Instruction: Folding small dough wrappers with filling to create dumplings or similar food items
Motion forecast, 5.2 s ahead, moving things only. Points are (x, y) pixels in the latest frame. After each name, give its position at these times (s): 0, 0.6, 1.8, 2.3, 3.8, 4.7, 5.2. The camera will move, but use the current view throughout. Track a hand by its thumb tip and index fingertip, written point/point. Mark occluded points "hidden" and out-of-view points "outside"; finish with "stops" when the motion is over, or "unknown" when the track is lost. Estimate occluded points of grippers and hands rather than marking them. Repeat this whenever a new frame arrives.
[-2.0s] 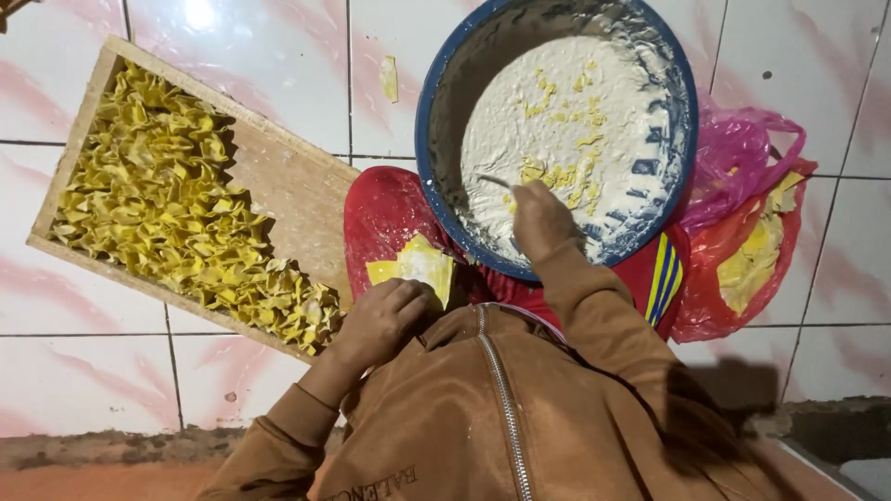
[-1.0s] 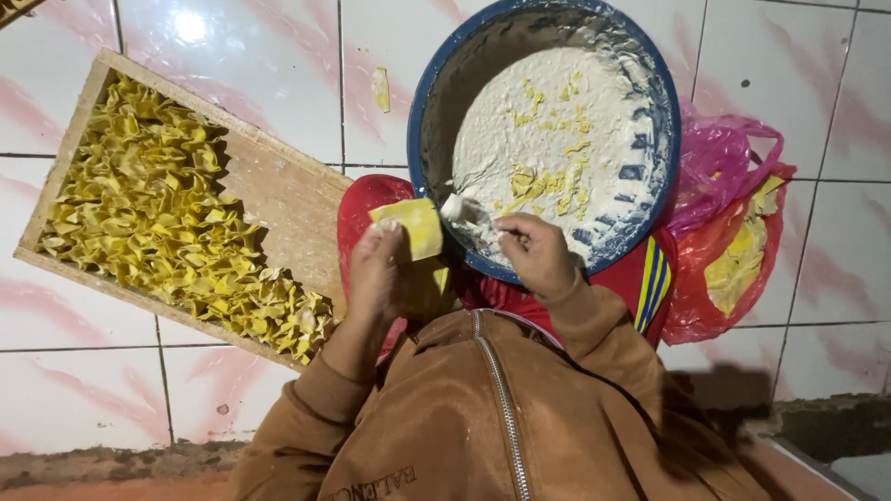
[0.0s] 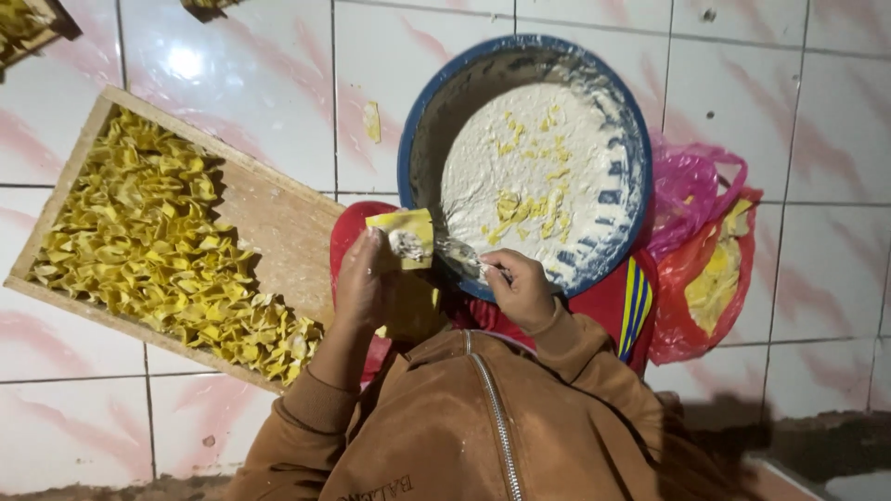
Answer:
metal fork: (469, 257) (466, 239) (481, 248) (492, 235) (483, 236) (474, 235) (472, 241)
yellow dough wrapper: (404, 238) (448, 240) (455, 253) (449, 257) (261, 289) hidden hidden
yellow dough wrapper: hidden hidden hidden hidden (409, 299) (409, 299) (381, 273)
left hand: (370, 232)/(379, 241) (441, 236)/(437, 270) (448, 245)/(448, 235) (444, 253)/(444, 241) (267, 289)/(257, 292) (416, 333)/(415, 321) (364, 277)/(363, 266)
right hand: (490, 266)/(482, 259) (459, 239)/(461, 227) (463, 247)/(469, 242) (487, 242)/(477, 234) (477, 252)/(470, 244) (489, 245)/(479, 238) (482, 252)/(475, 243)

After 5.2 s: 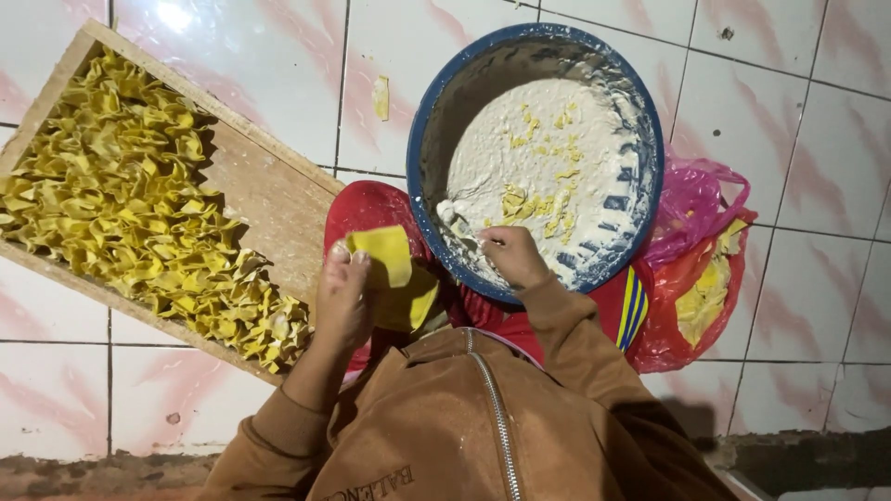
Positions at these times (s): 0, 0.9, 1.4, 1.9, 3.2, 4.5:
metal fork: (473, 234) (474, 252) (472, 252) (479, 250) (491, 256) (493, 244)
yellow dough wrapper: (380, 257) (431, 236) (453, 256) (450, 259) (465, 256) (329, 266)
left hand: (366, 259)/(365, 248) (407, 226)/(418, 232) (441, 254)/(454, 268) (431, 263)/(438, 256) (456, 266)/(463, 243) (329, 278)/(320, 273)
right hand: (483, 246)/(476, 236) (465, 259)/(470, 250) (461, 260)/(464, 239) (467, 254)/(469, 250) (466, 253)/(469, 249) (481, 248)/(474, 246)

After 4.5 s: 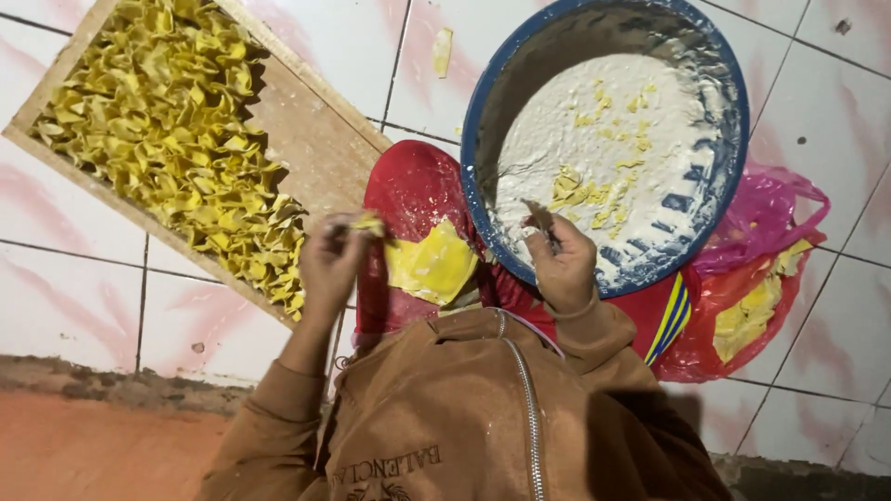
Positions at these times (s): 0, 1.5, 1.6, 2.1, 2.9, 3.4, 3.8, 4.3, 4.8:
metal fork: (546, 227) (547, 242) (537, 241) (537, 224) (535, 245) (536, 248) (518, 261) (539, 251) (514, 268)
yellow dough wrapper: (440, 263) (440, 263) (449, 250) (418, 227) (461, 196) (485, 221) (497, 240) (489, 247) (495, 248)
left hand: (368, 236)/(360, 230) (439, 279)/(439, 273) (443, 282)/(443, 276) (379, 223)/(391, 228) (427, 189)/(449, 190) (467, 196)/(476, 217) (484, 226)/(489, 261) (475, 241)/(490, 234) (497, 254)/(500, 235)
right hand: (532, 229)/(524, 226) (552, 247)/(554, 241) (543, 252)/(539, 245) (551, 246)/(542, 227) (548, 249)/(539, 242) (521, 254)/(534, 236) (516, 254)/(517, 245) (531, 248)/(528, 243) (524, 254)/(511, 247)

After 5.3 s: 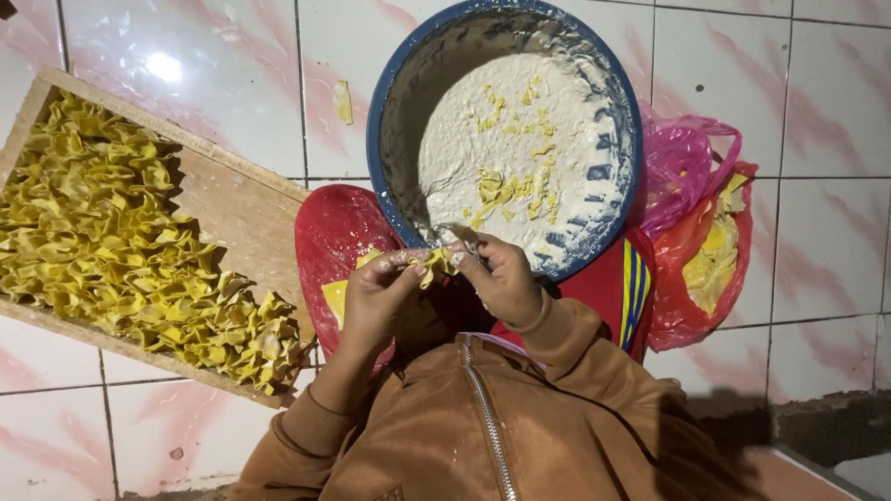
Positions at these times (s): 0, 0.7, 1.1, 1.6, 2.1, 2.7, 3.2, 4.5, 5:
metal fork: (464, 246) (458, 258) (456, 251) (486, 233) (494, 237) (479, 241) (469, 233) (445, 248) (486, 235)
yellow dough wrapper: (436, 264) (391, 280) (280, 313) hidden hidden hidden hidden hidden hidden
yellow dough wrapper: hidden hidden (389, 284) (389, 284) (389, 284) (372, 278) (368, 267) (405, 235) (434, 229)
left hand: (422, 274)/(418, 261) (390, 284)/(383, 271) (306, 328)/(294, 326) (319, 315)/(319, 307) (393, 320)/(391, 306) (319, 289)/(325, 292) (354, 302)/(342, 272) (384, 244)/(385, 249) (404, 217)/(409, 245)
right hand: (456, 247)/(447, 246) (459, 259)/(441, 249) (457, 262)/(439, 257) (506, 243)/(494, 233) (511, 249)/(503, 246) (486, 243)/(480, 234) (478, 240)/(473, 229) (463, 256)/(455, 251) (469, 242)/(474, 225)

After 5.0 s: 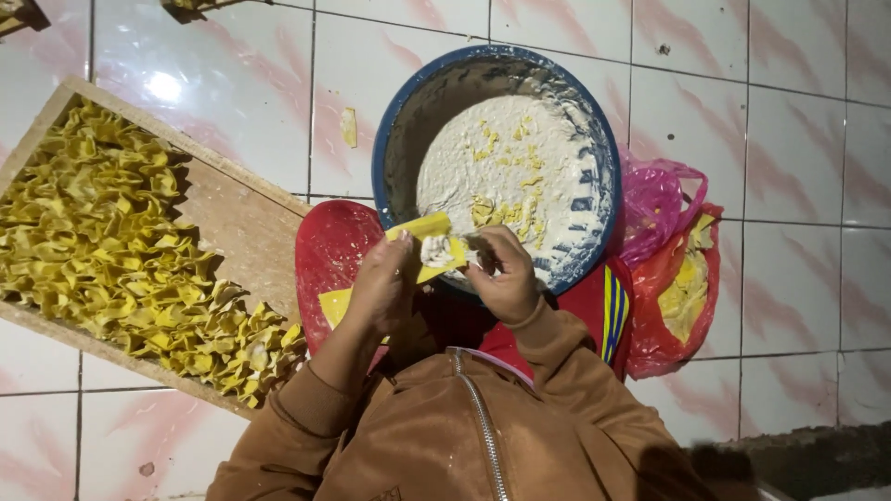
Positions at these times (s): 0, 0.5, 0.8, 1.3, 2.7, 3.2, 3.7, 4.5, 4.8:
metal fork: (480, 252) (475, 274) (462, 281) (483, 259) (507, 263) (502, 265) (498, 256) (492, 235) (489, 234)
yellow dough wrapper: (432, 245) (449, 246) (446, 257) (445, 263) (452, 262) (456, 273) (436, 282) (226, 296) hidden
left hand: (406, 229)/(410, 255) (439, 242)/(454, 252) (444, 219)/(459, 227) (431, 264)/(436, 257) (442, 262)/(437, 252) (456, 282)/(458, 256) (436, 286)/(435, 278) (260, 304)/(259, 307) (266, 297)/(264, 297)
right hand: (463, 257)/(469, 241) (468, 274)/(460, 249) (451, 284)/(456, 260) (474, 251)/(471, 248) (472, 264)/(480, 259) (470, 268)/(474, 256) (472, 257)/(475, 244) (478, 253)/(475, 242) (499, 249)/(488, 235)

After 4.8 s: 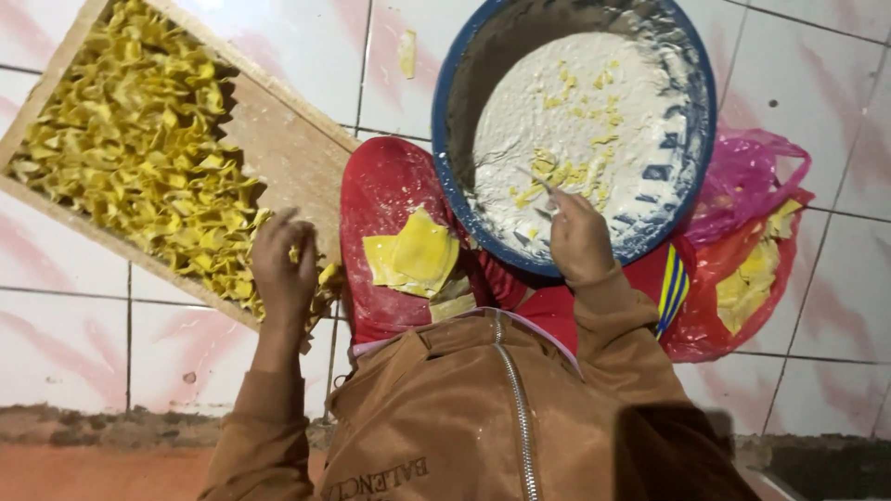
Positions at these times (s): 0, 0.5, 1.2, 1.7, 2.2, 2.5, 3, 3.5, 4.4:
metal fork: (551, 193) (517, 191) (506, 215) (491, 211) (514, 214) (505, 220) (507, 236) (527, 226) (541, 204)
yellow dough wrapper: (422, 252) (422, 252) (395, 223) (462, 199) (434, 189) (479, 205) (485, 223) (478, 229) (489, 233)
left hand: (311, 232)/(310, 232) (433, 282)/(431, 270) (354, 221)/(365, 226) (434, 193)/(450, 190) (400, 181)/(422, 179) (447, 190)/(469, 219) (466, 210)/(477, 244) (471, 227)/(480, 221) (483, 234)/(485, 222)
right hand: (560, 212)/(550, 194) (520, 201)/(526, 211) (514, 224)/(506, 218) (508, 225)/(499, 211) (517, 223)/(517, 209) (503, 217)/(507, 211) (499, 231)/(499, 217) (516, 222)/(513, 213) (520, 220)/(516, 213)

